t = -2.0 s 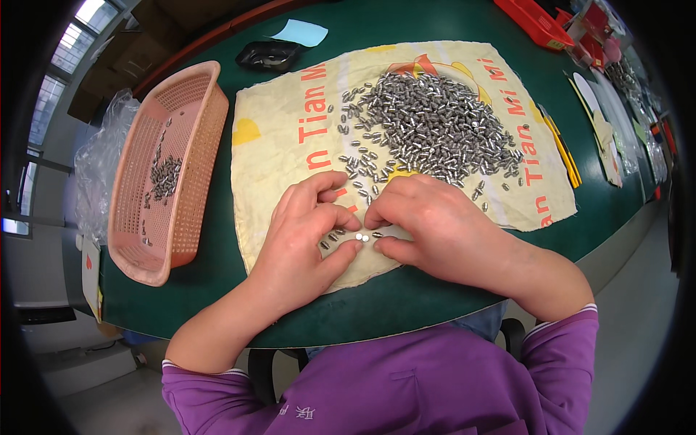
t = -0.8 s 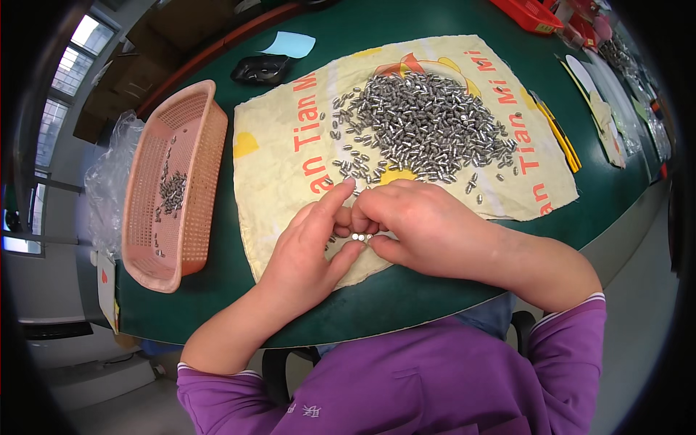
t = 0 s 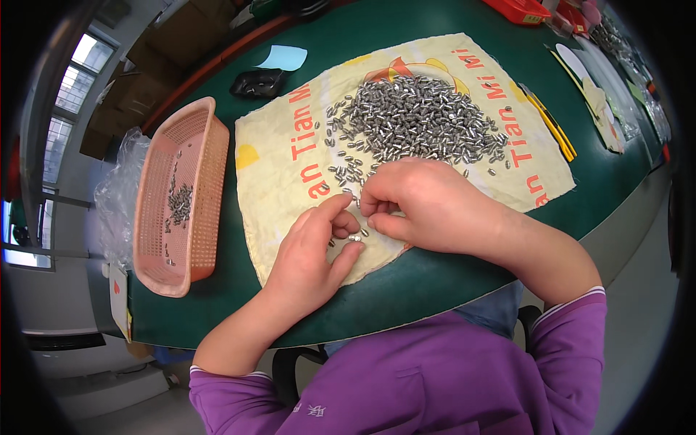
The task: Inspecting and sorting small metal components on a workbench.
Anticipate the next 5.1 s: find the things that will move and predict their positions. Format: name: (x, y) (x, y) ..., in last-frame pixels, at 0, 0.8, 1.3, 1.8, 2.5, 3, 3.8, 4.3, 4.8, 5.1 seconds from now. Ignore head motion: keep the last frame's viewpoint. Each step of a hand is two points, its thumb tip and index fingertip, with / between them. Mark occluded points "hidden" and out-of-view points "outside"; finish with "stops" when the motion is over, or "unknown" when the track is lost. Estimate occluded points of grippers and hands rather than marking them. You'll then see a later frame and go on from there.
small bunch of silver metal pellets: (357, 236) (357, 237) (361, 240) (269, 189) hidden hidden hidden hidden hidden hidden
small bunch of silver metal pellets: hidden hidden hidden hidden (328, 243) (342, 239) (345, 240) (346, 244) (337, 244) (346, 245)
left hand: (356, 248)/(352, 197) (352, 251)/(349, 196) (356, 242)/(365, 231) (242, 181)/(267, 175) (303, 235)/(297, 195) (339, 251)/(337, 200) (344, 247)/(350, 200) (339, 255)/(344, 202) (334, 251)/(335, 197) (337, 252)/(338, 202)
right hand: (382, 215)/(375, 204) (380, 234)/(372, 222) (376, 199)/(371, 187) (378, 202)/(371, 192) (367, 208)/(352, 198) (372, 225)/(361, 219) (378, 240)/(376, 234) (371, 237)/(371, 231) (368, 244)/(338, 233) (369, 240)/(352, 234)

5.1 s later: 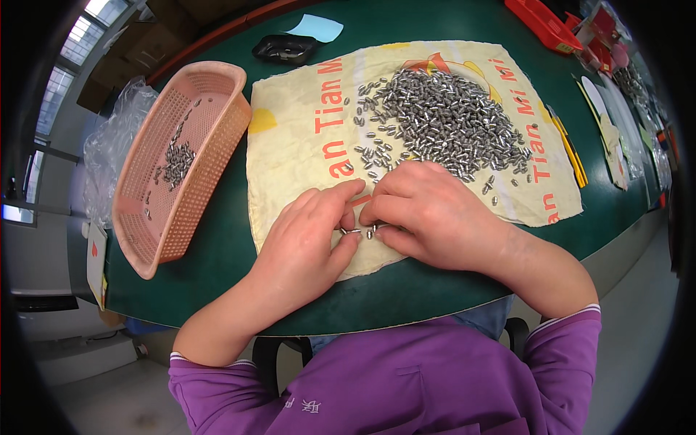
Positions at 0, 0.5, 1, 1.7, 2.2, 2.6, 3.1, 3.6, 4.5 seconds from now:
small bunch of silver metal pellets: (361, 232) (366, 234) (367, 235) (368, 236) (374, 236) (378, 235) stops
left hand: (349, 238)/(360, 186) (356, 250)/(365, 190) (343, 246)/(353, 189) (350, 249)/(359, 189) (357, 250)/(368, 191) (358, 250)/(369, 190) (362, 254)/(368, 184) (365, 252)/(376, 178) (371, 248)/(378, 178)
right hand: (387, 230)/(371, 221) (387, 229)/(385, 223) (387, 220)/(391, 211) (395, 232)/(399, 225) (402, 234)/(406, 226) (405, 225)/(407, 221) (405, 228)/(407, 223) (399, 240)/(395, 222) (411, 230)/(412, 219)

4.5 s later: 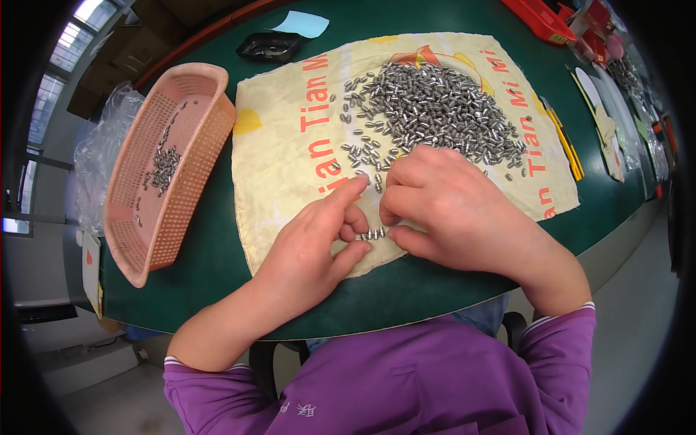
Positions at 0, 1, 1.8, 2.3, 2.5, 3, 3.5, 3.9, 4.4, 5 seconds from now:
small bunch of silver metal pellets: (372, 234) (369, 234) (358, 234) (357, 234) (357, 234) (356, 234) (354, 234) (349, 235) (354, 235) (357, 237)
left hand: (361, 249)/(366, 177) (352, 251)/(358, 169) (352, 254)/(360, 176) (347, 251)/(359, 174) (348, 251)/(361, 174) (343, 249)/(355, 176) (335, 245)/(347, 174) (326, 241)/(342, 170) (331, 245)/(352, 175) (343, 247)/(362, 181)
right hand: (402, 229)/(403, 219) (401, 234)/(405, 227) (392, 239)/(389, 230) (381, 245)/(379, 224) (379, 245)/(379, 222) (378, 246)/(382, 225) (380, 246)/(389, 233) (376, 247)/(385, 236) (380, 239)/(388, 228) (382, 241)/(372, 226)

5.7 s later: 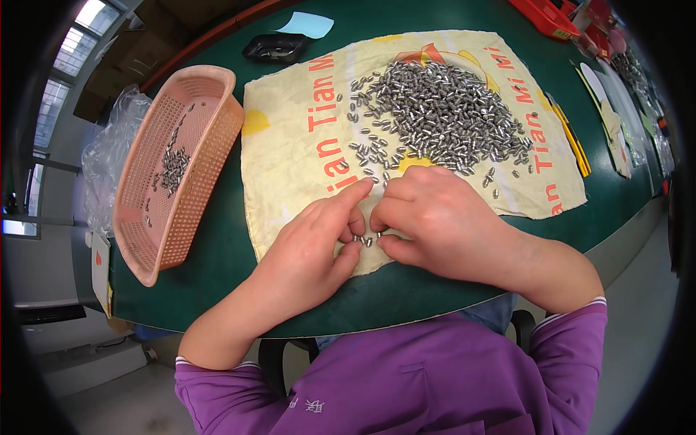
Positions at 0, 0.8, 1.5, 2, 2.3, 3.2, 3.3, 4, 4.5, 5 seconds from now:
left hand: (352, 248)/(371, 178) (352, 241)/(359, 173) (357, 241)/(361, 174) (360, 241)/(360, 177) (360, 247)/(365, 183) (358, 252)/(366, 182) (358, 252)/(366, 182) (360, 253)/(366, 181) (371, 256)/(383, 217) (368, 252)/(372, 226)
right hand: (391, 242)/(390, 228) (387, 240)/(393, 226) (389, 236)/(391, 223) (385, 239)/(390, 227) (386, 245)/(388, 230) (392, 241)/(390, 230) (393, 241)/(391, 229) (389, 245)/(390, 230) (401, 194)/(391, 175) (399, 194)/(393, 186)

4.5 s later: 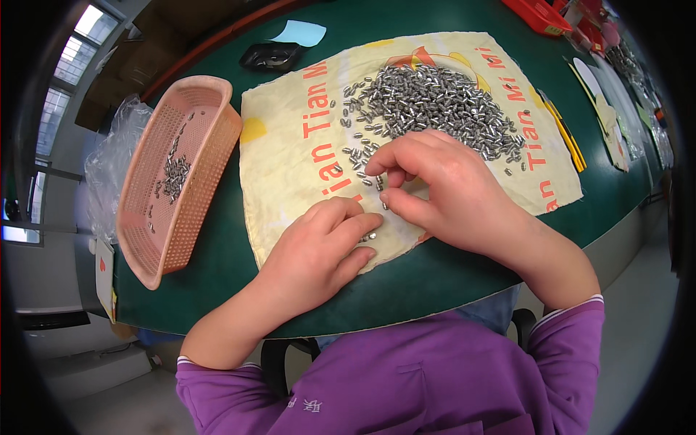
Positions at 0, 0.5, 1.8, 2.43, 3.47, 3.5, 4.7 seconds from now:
small bunch of silver metal pellets: (369, 236) (358, 238) (348, 217) (321, 191) hidden hidden (362, 239)
single silver metal pellet: hidden hidden (355, 216) (355, 183) (622, 75) (616, 69) hidden
left hand: (367, 257)/(377, 218) (363, 253)/(367, 228) (351, 228)/(344, 213) (324, 206)/(318, 190) (306, 187)/(309, 186) (306, 186)/(309, 183) (353, 255)/(362, 208)
right hand: (393, 196)/(382, 177) (392, 195)/(386, 188) (360, 222)/(349, 193) (365, 190)/(347, 176) (619, 76)/(619, 72) (616, 73)/(615, 68) (393, 233)/(389, 223)

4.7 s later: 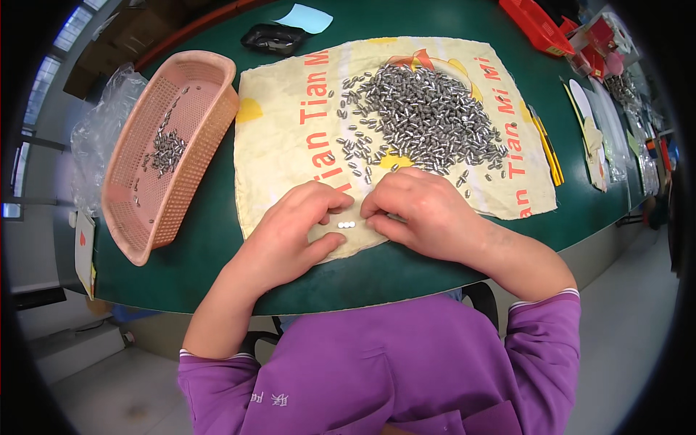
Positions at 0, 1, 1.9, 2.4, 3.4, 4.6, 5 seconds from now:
left hand: (337, 240)/(349, 197) (211, 182)/(211, 168) (344, 217)/(364, 174) (338, 220)/(361, 177) (339, 217)/(365, 167) (348, 227)/(366, 168) (348, 226)/(364, 167)
right hand: (376, 222)/(373, 213) (388, 187)/(387, 180) (385, 206)/(377, 192) (380, 214)/(378, 207) (387, 215)/(381, 207) (384, 211)/(382, 205) (381, 212)/(381, 207)

